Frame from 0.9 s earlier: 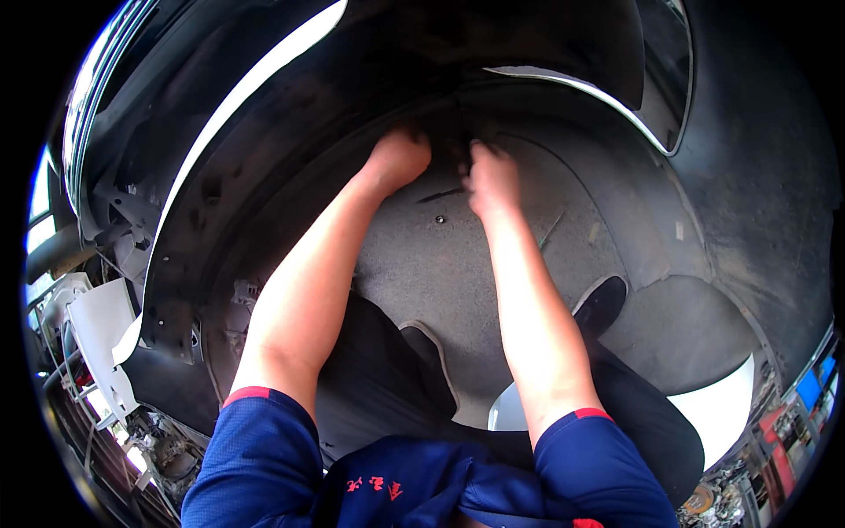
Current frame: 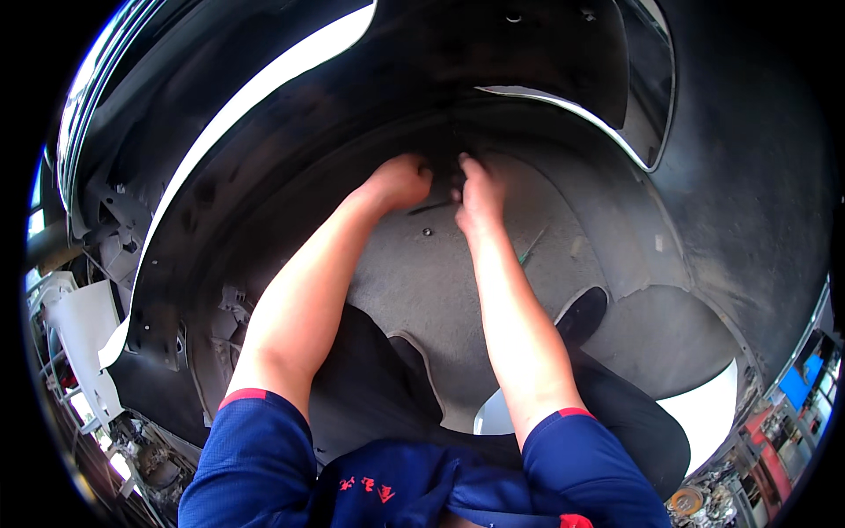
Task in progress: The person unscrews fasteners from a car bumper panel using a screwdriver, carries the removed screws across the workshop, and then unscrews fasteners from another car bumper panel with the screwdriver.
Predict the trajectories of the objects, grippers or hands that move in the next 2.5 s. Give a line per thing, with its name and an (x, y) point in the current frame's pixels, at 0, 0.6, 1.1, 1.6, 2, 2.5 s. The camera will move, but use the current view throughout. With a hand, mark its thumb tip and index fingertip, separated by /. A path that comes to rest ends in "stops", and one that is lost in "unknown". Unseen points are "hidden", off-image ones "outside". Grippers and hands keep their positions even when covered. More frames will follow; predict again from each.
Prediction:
white car bumper panel with black inner side: (429, 86) (431, 81) (431, 84) (400, 89) (394, 82) (395, 76)
left hand: (426, 170)/(426, 165) (429, 170)/(426, 170) (420, 169)/(420, 168) (385, 142)/(383, 146) (347, 143)/(350, 146) (342, 147)/(345, 147)
right hand: (473, 150)/(472, 152) (466, 153)/(462, 155) (460, 154)/(453, 155) (456, 130)/(451, 129) (462, 115)/(468, 111) (477, 102)/(478, 102)

